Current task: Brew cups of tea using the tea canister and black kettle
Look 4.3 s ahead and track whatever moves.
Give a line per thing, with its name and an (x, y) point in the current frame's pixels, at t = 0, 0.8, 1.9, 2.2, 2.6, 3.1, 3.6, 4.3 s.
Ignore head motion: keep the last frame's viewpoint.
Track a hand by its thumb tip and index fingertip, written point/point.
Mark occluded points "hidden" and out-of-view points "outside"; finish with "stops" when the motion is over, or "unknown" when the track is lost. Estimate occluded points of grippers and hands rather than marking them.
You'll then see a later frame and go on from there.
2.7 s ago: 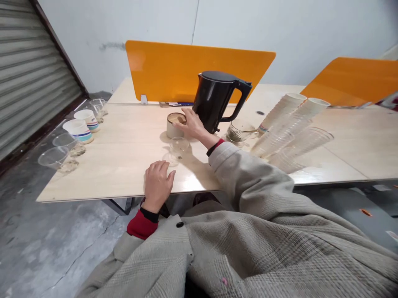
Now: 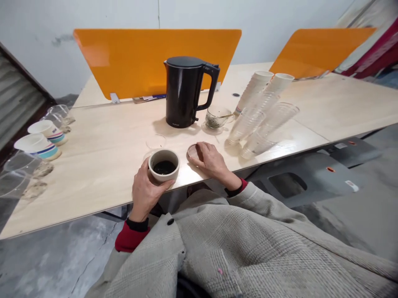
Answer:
long golden spoon: (225, 116) (215, 118) (172, 160) (169, 163) (169, 166) (176, 154) (176, 142) (163, 141)
right hand: (189, 157)/(195, 143) (220, 108)/(220, 112) (186, 155)/(182, 164) (176, 162)/(172, 168) (176, 159)/(173, 168) (188, 141)/(187, 152) (201, 125)/(196, 137) (176, 139)/(171, 145)

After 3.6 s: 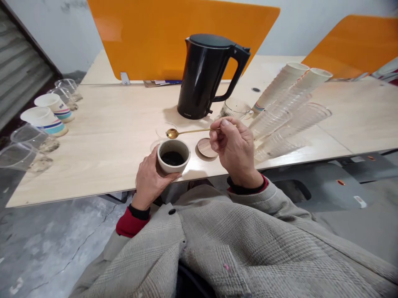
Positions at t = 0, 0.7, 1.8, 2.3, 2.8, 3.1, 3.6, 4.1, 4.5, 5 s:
round wooden canister lid: (206, 148) (206, 148) (206, 148) (206, 148) (206, 148) (206, 148) (203, 171) (197, 162) (208, 164) (178, 163)
long golden spoon: (195, 131) (180, 128) (235, 108) (237, 110) stops
right hand: (223, 115)/(213, 128) (191, 128)/(184, 134) (243, 103)/(235, 107) unknown

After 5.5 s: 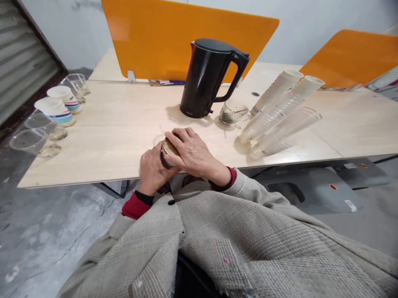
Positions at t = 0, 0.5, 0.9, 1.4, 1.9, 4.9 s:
beige ceramic tea canister: (168, 158) (184, 144) (175, 101) (166, 112) (165, 110) (165, 109)
round wooden canister lid: (172, 148) (191, 133) (176, 85) (165, 100) stops
black electric kettle: (205, 79) (205, 79) (205, 79) (205, 79) (205, 79) (232, 135)
left hand: (181, 163)/(165, 140) (179, 166)/(165, 142) (180, 168)/(167, 144) (180, 169)/(168, 145) (180, 167)/(169, 145) (219, 161)/(205, 134)
right hand: (161, 155)/(163, 136) (178, 143)/(178, 120) (168, 96)/(172, 77) (158, 109)/(157, 95) (158, 109)/(155, 93) (283, 89)/(298, 96)

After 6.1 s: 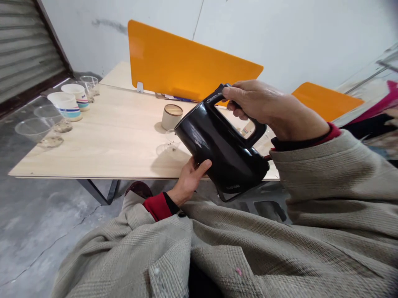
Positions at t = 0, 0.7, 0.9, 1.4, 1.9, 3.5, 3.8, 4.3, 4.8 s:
black electric kettle: (221, 149) (221, 146) (221, 146) (220, 145) (222, 144) hidden (210, 99) (208, 101) (206, 99)
left hand: (214, 158)/(211, 151) (213, 157)/(210, 152) (213, 157)/(211, 152) (212, 155)/(210, 149) (213, 154)/(212, 151) (153, 148)/(146, 139) stops
right hand: (225, 92)/(230, 106) (219, 95)/(222, 105) (219, 94)/(223, 104) (215, 92)/(222, 101) (213, 88)/(221, 100) unknown

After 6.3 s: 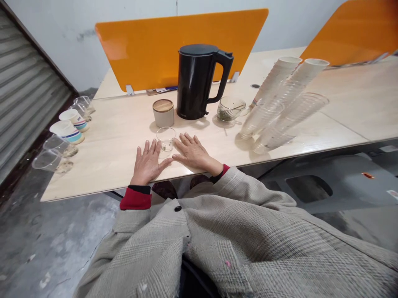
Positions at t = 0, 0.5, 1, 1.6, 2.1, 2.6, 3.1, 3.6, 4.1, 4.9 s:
right hand: (172, 156)/(173, 140) (174, 157)/(176, 141) (172, 157)/(181, 136) (172, 156)/(180, 136) (172, 157)/(181, 138) (182, 152)/(182, 139) unknown

